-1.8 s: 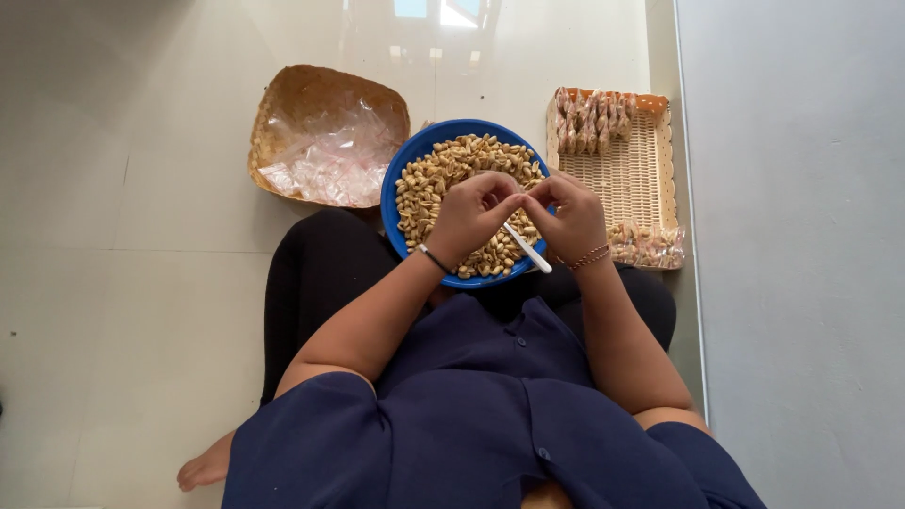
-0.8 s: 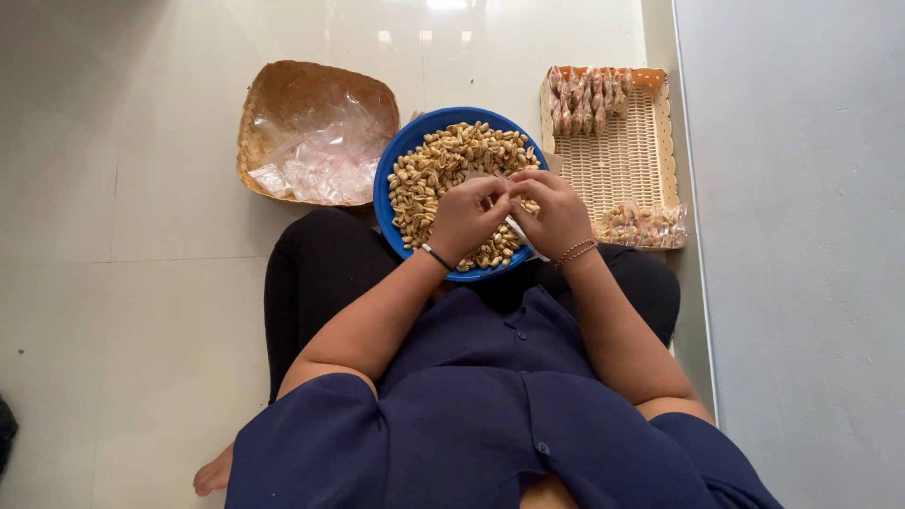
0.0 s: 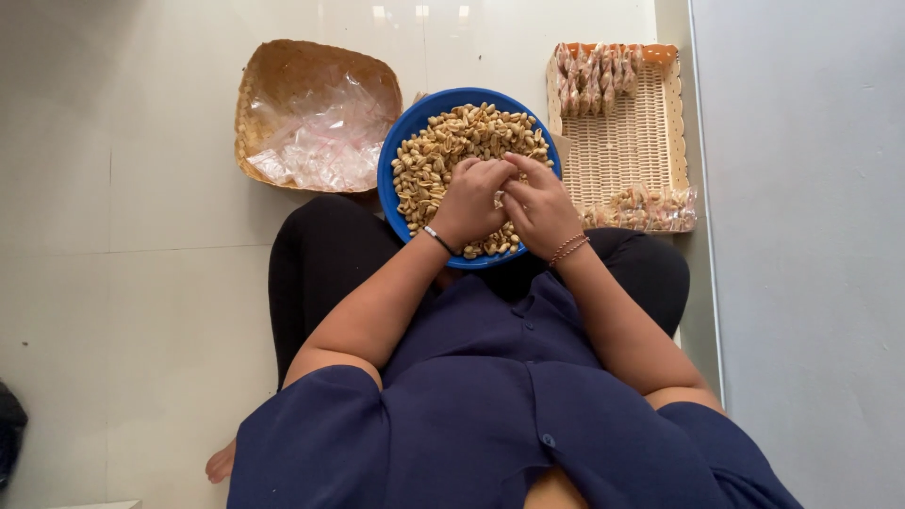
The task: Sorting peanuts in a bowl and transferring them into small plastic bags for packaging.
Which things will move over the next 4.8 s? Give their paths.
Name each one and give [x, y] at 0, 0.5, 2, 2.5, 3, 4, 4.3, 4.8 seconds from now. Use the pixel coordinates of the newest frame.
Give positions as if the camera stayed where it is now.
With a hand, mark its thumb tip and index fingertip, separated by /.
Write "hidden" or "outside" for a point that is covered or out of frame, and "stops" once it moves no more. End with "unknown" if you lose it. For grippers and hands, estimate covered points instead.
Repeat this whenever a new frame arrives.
metal spoon: hidden hidden [546, 169] [539, 183] [600, 167] [556, 165] [605, 159] [556, 184]
small clear plastic bag: [502, 192] [504, 192] [463, 157] [470, 157] [474, 161] [495, 175] [481, 156] [479, 158]
left hand: [507, 202]/[517, 179] [514, 191]/[510, 182] [495, 156]/[478, 160] [500, 161]/[484, 162] [498, 161]/[484, 163] [511, 184]/[508, 170] [511, 158]/[496, 159] [511, 161]/[494, 165]
right hand: [506, 192]/[499, 188] [513, 192]/[508, 191] [583, 159]/[567, 157] [569, 168]/[549, 173] [647, 151]/[621, 156] [570, 149]/[564, 160] [641, 134]/[619, 154] [582, 164]/[564, 175]

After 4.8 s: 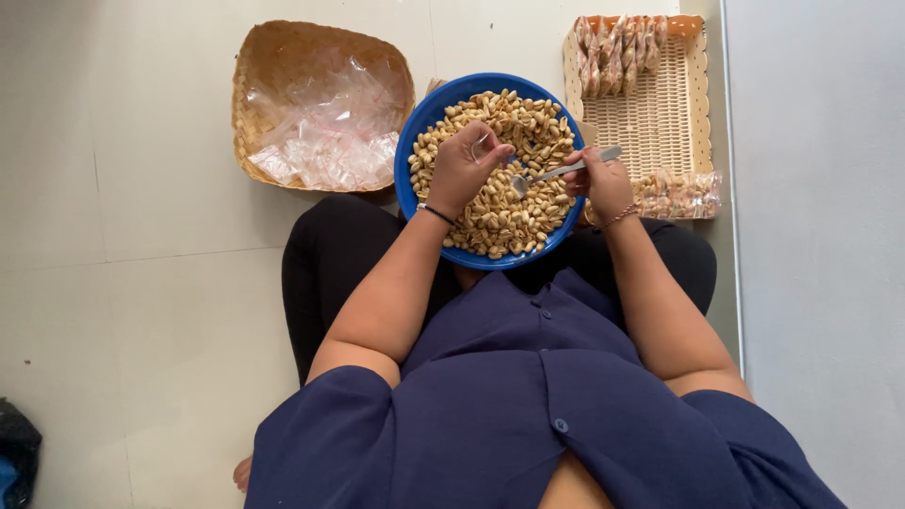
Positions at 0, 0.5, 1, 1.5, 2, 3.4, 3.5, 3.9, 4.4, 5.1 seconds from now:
metal spoon: [563, 170] [620, 144] [572, 149] [560, 159] [587, 157] [589, 149] [588, 150] [558, 160] [570, 161] [559, 170]
small clear plastic bag: [484, 147] [490, 155] [504, 160] [501, 165] [488, 150] [510, 160] [508, 162] [502, 163] [502, 161] [491, 156]
left hand: [517, 149]/[500, 153] [513, 153]/[499, 158] [516, 168]/[509, 160] [523, 173]/[517, 161] [517, 152]/[504, 152] [520, 171]/[506, 159] [518, 171]/[506, 158] [517, 174]/[510, 157] [520, 170]/[510, 157] [516, 155]/[499, 155]
right hand: [590, 148]/[571, 160] [674, 117]/[646, 130] [592, 130]/[585, 144] [583, 146]/[573, 156] [616, 137]/[600, 151] [611, 128]/[600, 144] [613, 132]/[604, 147] [577, 148]/[568, 156] [588, 155]/[579, 159] [582, 149]/[569, 160]

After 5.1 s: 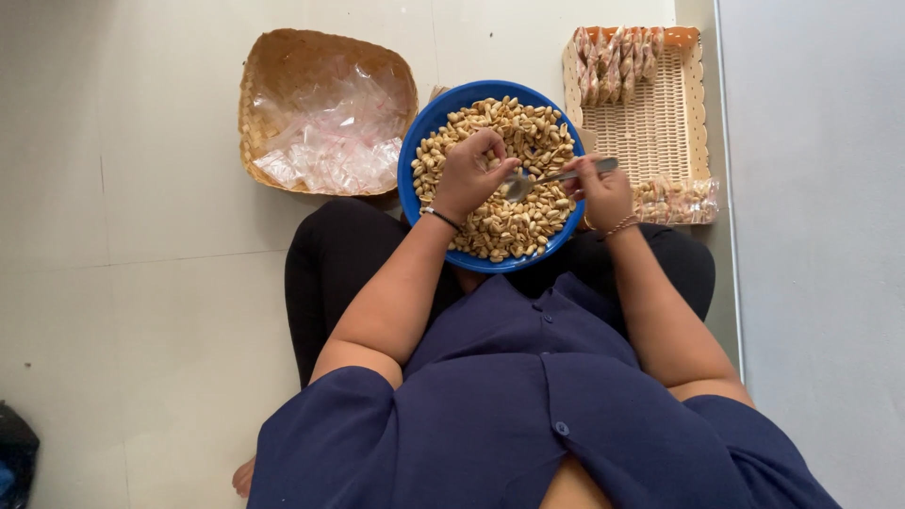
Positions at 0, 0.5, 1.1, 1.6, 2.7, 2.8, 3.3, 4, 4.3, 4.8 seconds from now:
metal spoon: [560, 175] [620, 150] [602, 153] [546, 209] [529, 202] stops
small clear plastic bag: [492, 161] [495, 163] [503, 164] [472, 169] [504, 173] [502, 174] [503, 180] [504, 188] stops
left hand: [517, 160]/[500, 161] [515, 164]/[499, 164] [519, 173]/[507, 160] [446, 146]/[499, 142] [499, 176]/[502, 164] [497, 177]/[500, 167] [503, 176]/[507, 175] [501, 179]/[507, 179] [501, 181]/[504, 177] [495, 167]/[503, 176]
right hand: [583, 155]/[569, 166] [667, 130]/[649, 140] [646, 138]/[624, 146] [563, 229]/[557, 208] [507, 175]/[511, 160] [508, 182]/[514, 162] [504, 186]/[512, 177] [507, 187]/[513, 174] [511, 184]/[514, 178] [517, 176]/[516, 175]

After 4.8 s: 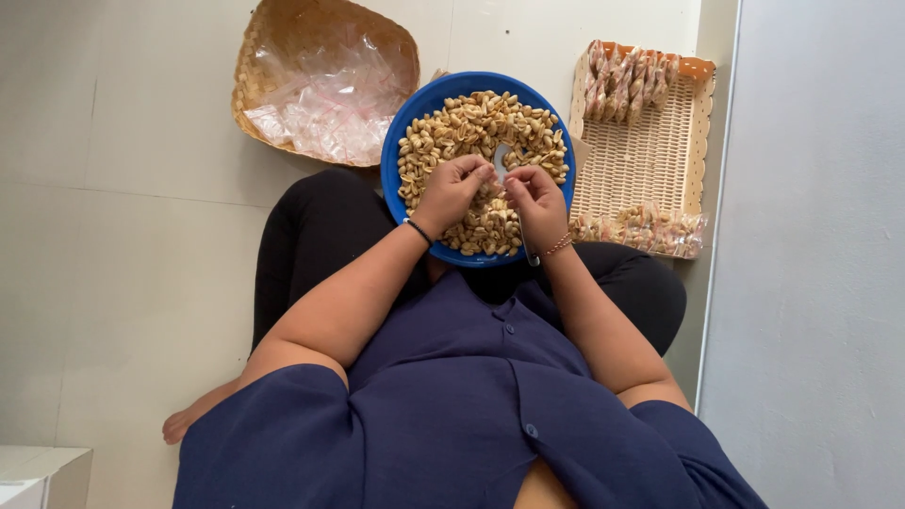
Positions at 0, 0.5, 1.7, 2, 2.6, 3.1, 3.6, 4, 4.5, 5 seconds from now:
left hand: [489, 168]/[496, 179] [496, 182]/[499, 180] [505, 182]/[507, 172] [504, 194]/[502, 173] [503, 203]/[499, 187] [502, 192]/[502, 170] stops

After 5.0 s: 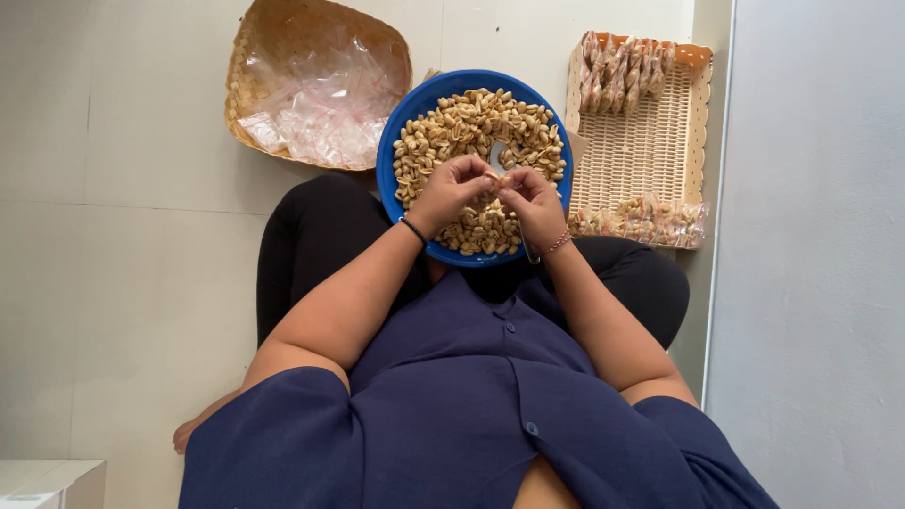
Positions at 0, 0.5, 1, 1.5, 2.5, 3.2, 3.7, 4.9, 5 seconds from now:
small clear plastic bag: [492, 191] [492, 192] [495, 191] [496, 194] [492, 169] [508, 197] [545, 197] [657, 209] [650, 211]
left hand: [494, 183]/[494, 177] [490, 187]/[492, 180] [494, 185]/[495, 180] [501, 195]/[497, 183] [485, 154]/[490, 151] [500, 161]/[521, 173] [521, 193]/[536, 184] [477, 144]/[485, 131] [475, 141]/[482, 129]
right hand: [498, 191]/[503, 181] [507, 185]/[510, 183] [512, 178]/[508, 184] [512, 183]/[512, 179] outside/[659, 508] [513, 188]/[506, 184] [522, 197]/[524, 182] [630, 198]/[632, 188] [626, 199]/[626, 193]

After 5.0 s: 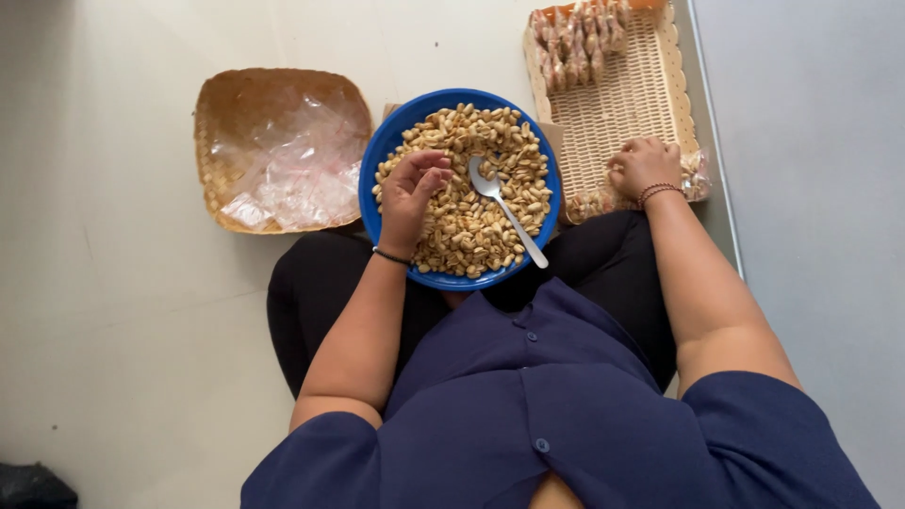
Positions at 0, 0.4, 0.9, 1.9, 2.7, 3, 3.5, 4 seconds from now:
small clear plastic bag: hidden hidden hidden [387, 154] [467, 179] [478, 188] [466, 202] [476, 211]
left hand: [437, 168]/[441, 153] [385, 153]/[392, 142] [278, 146]/[265, 141] [373, 148]/[373, 159] [487, 197]/[474, 195] [471, 195]/[473, 196] [470, 210]/[463, 205] [480, 218]/[484, 186]
right hand: [613, 171]/[612, 165] [608, 175]/[612, 172] [622, 158]/[625, 153] [519, 176]/[511, 171] [481, 196]/[486, 199] [475, 204]/[480, 208] stops

